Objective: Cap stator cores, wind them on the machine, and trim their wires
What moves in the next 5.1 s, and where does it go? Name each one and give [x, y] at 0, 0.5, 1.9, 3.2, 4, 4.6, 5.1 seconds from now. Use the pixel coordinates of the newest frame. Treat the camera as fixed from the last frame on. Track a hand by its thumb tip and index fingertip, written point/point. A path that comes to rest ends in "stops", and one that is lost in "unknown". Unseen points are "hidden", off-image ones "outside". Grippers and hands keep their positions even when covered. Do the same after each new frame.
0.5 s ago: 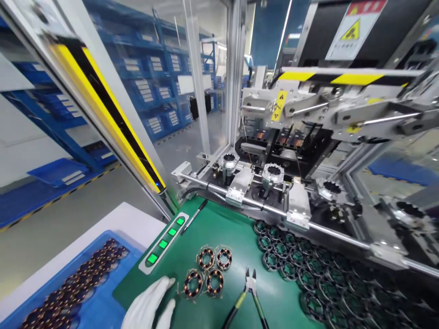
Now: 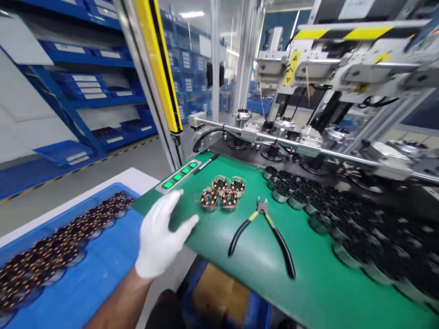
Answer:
copper-wound stator: [209, 199] [202, 203] outside hidden hidden hidden hidden
left hand: [194, 214]/[184, 193] [206, 217]/[202, 214] outside outside unknown

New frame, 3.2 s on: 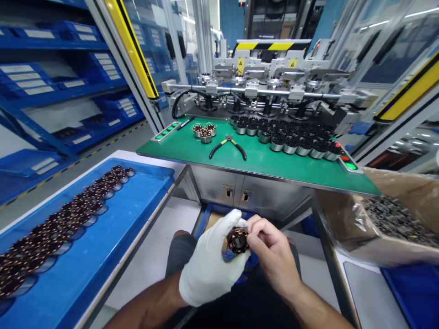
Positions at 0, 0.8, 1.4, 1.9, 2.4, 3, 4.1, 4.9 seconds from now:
copper-wound stator: [238, 240] [241, 252] [233, 234] [236, 244] [235, 248] [240, 258] [246, 244] [248, 242]
left hand: [242, 245]/[237, 212] [240, 255]/[245, 217] [241, 240]/[239, 217] [243, 250]/[247, 237] [240, 253]/[246, 237] [252, 271]/[259, 253] [233, 226]/[243, 251] [248, 261]/[256, 242]
right hand: [251, 233]/[254, 243] [242, 250]/[241, 248] [249, 244]/[250, 245] [255, 238]/[256, 246] [260, 251]/[255, 257] [254, 280]/[247, 272] [268, 249]/[263, 256] [267, 243]/[261, 247]

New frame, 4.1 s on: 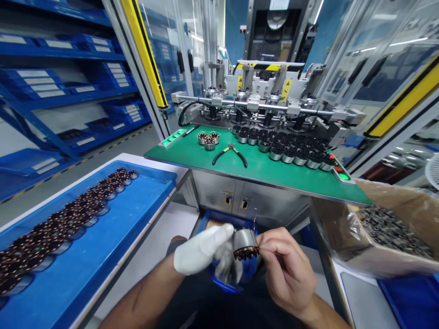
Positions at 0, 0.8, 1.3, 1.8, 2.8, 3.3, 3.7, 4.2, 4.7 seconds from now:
copper-wound stator: [246, 244] [247, 242] [242, 257] [237, 244] [229, 241] [205, 229] [193, 226] [208, 224] [211, 226]
wire cutters with black and yellow-green handles: [230, 153] [230, 153] [230, 153] [230, 153] [230, 153] [226, 154] [249, 178] [241, 263] [240, 262]
left hand: [234, 226]/[242, 252] [247, 259]/[255, 244] [232, 229]/[250, 263] [217, 215]/[239, 227] [238, 260]/[237, 231] [211, 237]/[204, 221] [201, 235]/[195, 211] [213, 230]/[207, 217] [217, 231]/[212, 219]
right hand: [266, 248]/[261, 254] [264, 243]/[259, 246] [262, 243]/[255, 247] [257, 229]/[256, 241] [241, 231]/[241, 240] [208, 157]/[228, 143] [256, 193]/[247, 171] [243, 288]/[235, 248] [248, 281]/[234, 248]

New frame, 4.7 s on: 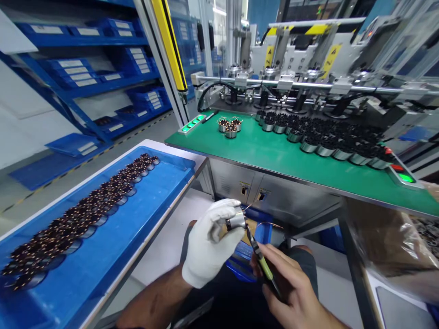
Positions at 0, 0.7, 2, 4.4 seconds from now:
copper-wound stator: [235, 222] [234, 223] [242, 228] [139, 192]
wire cutters with black and yellow-green handles: [261, 260] [262, 261] [300, 231] [274, 148]
left hand: [241, 228]/[236, 215] [239, 230]/[235, 216] [249, 242]/[239, 214] [146, 197]/[145, 188]
right hand: [270, 282]/[258, 247] [272, 289]/[258, 247] [272, 243]/[275, 226] [264, 159]/[266, 144]

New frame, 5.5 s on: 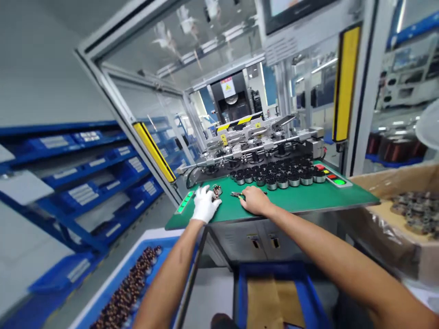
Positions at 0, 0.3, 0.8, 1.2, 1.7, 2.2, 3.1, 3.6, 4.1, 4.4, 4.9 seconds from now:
copper-wound stator: [212, 196] [223, 227] [255, 256] [252, 262] [252, 268] [254, 279] [254, 288] [257, 294] [254, 296] [256, 305] [258, 309]
left hand: [218, 199]/[215, 199] [227, 234]/[226, 227] [245, 271]/[258, 252] [251, 272]/[256, 265] [264, 281]/[255, 270] [267, 291]/[243, 252] [264, 296]/[250, 265] [269, 304]/[261, 276] [261, 304]/[261, 284] [267, 313]/[265, 288] [281, 321]/[276, 296]
right hand: [236, 197]/[238, 193] [238, 220]/[238, 215] [265, 262]/[269, 267] [264, 295]/[265, 297] [265, 300]/[267, 304] [272, 281]/[274, 291] [277, 286]/[276, 270] [269, 280]/[272, 289] [271, 281]/[267, 284] [282, 314]/[271, 310] [274, 317]/[263, 318]

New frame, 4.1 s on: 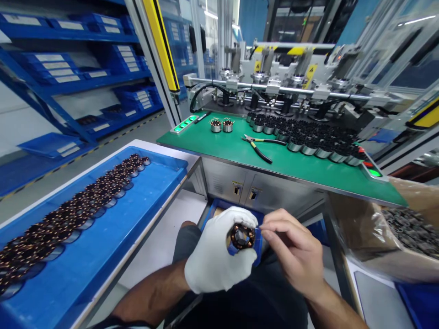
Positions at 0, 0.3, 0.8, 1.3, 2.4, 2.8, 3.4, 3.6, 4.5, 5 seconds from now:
copper-wound stator: [243, 236] [245, 245] [248, 250] [248, 239] [256, 227] [258, 248] [256, 238] [252, 216] [248, 231] [223, 217]
left hand: [245, 243]/[254, 229] [252, 252]/[259, 235] [266, 265]/[270, 246] [258, 246]/[259, 231] [260, 245]/[259, 220] [251, 217]/[263, 251] [249, 213]/[268, 241] [262, 240]/[255, 201] [247, 240]/[254, 220] [227, 228]/[222, 205]
right hand: [267, 232]/[264, 234] [270, 261]/[266, 258] [263, 262]/[256, 263] [272, 247]/[265, 250] [278, 229]/[272, 233] [278, 236]/[272, 240] [281, 229]/[278, 237] [283, 216]/[281, 225] [265, 199]/[263, 205] [249, 159]/[256, 148]

